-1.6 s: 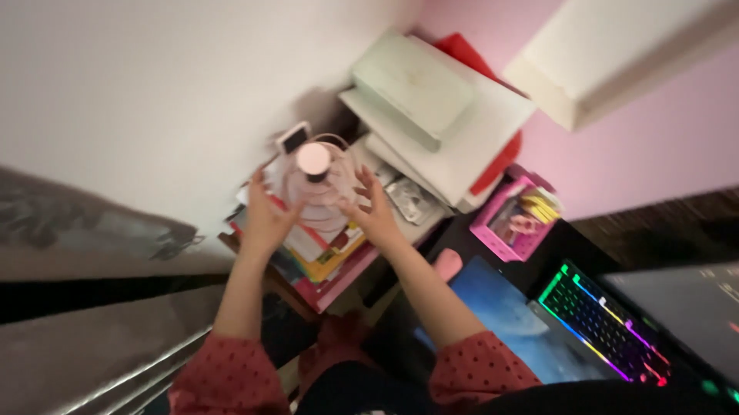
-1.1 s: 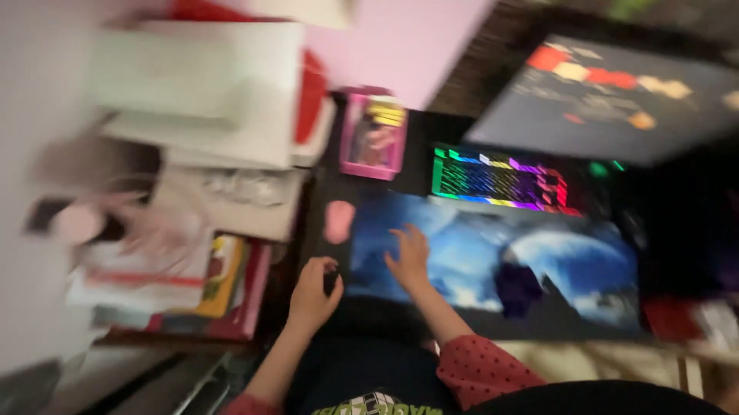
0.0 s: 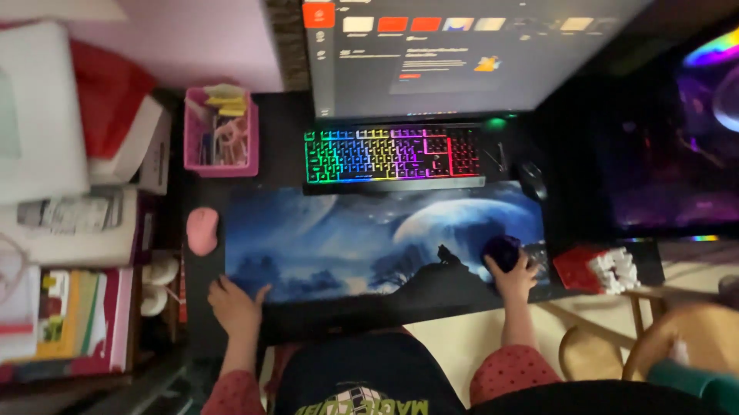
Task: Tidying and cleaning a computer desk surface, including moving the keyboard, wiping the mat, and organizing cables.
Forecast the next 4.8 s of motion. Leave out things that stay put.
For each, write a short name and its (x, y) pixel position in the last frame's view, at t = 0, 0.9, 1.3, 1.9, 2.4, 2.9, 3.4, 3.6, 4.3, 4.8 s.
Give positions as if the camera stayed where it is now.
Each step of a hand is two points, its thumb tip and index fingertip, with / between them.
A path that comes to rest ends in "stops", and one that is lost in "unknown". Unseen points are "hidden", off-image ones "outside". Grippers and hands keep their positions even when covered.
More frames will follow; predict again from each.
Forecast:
dark purple cloth: (502, 251) (543, 298) (528, 267) (444, 256) (448, 260) (417, 224) (241, 235) (372, 247) (372, 259) (271, 252)
left hand: (270, 286)/(218, 275) (266, 302)/(245, 302) (275, 284)/(246, 264) (336, 202)/(332, 184) (340, 190)/(340, 181) (261, 286)/(240, 268) (276, 313)/(237, 278) (276, 311)/(235, 276) (258, 275)/(253, 248) (260, 275)/(256, 250)
right hand: (490, 258)/(524, 251) (533, 281)/(564, 290) (511, 272)/(541, 263) (437, 272)/(445, 249) (442, 276)/(447, 252) (413, 237)/(432, 225) (265, 239)/(259, 230) (378, 254)/(379, 240) (368, 262)/(372, 259) (284, 258)/(291, 249)

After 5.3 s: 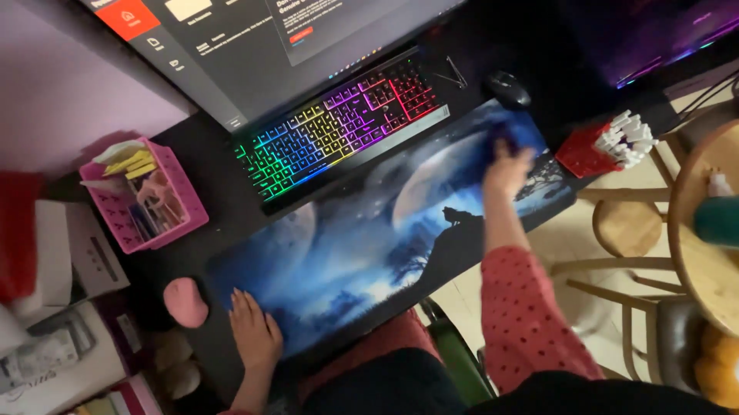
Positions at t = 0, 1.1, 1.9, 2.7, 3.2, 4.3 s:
dark purple cloth: (500, 141) (457, 159) (469, 185) (276, 289) (432, 273) (249, 290)
left hand: (266, 315)/(246, 292) (270, 312)/(252, 289) (329, 362)/(315, 333) (243, 382)/(228, 359) (271, 347)/(251, 327) (295, 328)/(256, 304)
right hand: (493, 150)/(504, 146) (451, 173)/(443, 159) (456, 200)/(454, 179) (270, 330)/(234, 319) (409, 300)/(407, 278) (247, 296)/(234, 285)

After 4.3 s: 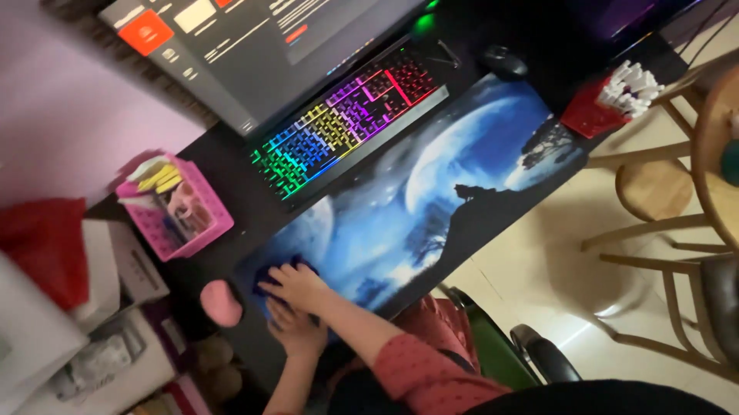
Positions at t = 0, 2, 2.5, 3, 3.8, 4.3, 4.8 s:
dark purple cloth: (277, 280) (470, 169) (437, 207) (380, 227) (375, 220) (376, 247) (384, 246)
left hand: (325, 314)/(286, 293) (330, 301)/(289, 284) (354, 291)/(330, 273) (378, 221)/(376, 218) (302, 279)/(309, 273) (311, 267)/(305, 255) (417, 265)/(418, 251)
right hand: (276, 284)/(263, 275) (615, 109)/(650, 110) (452, 192)/(444, 189) (377, 235)/(379, 197) (452, 228)/(450, 224) (418, 214)/(424, 209) (438, 234)/(439, 227)

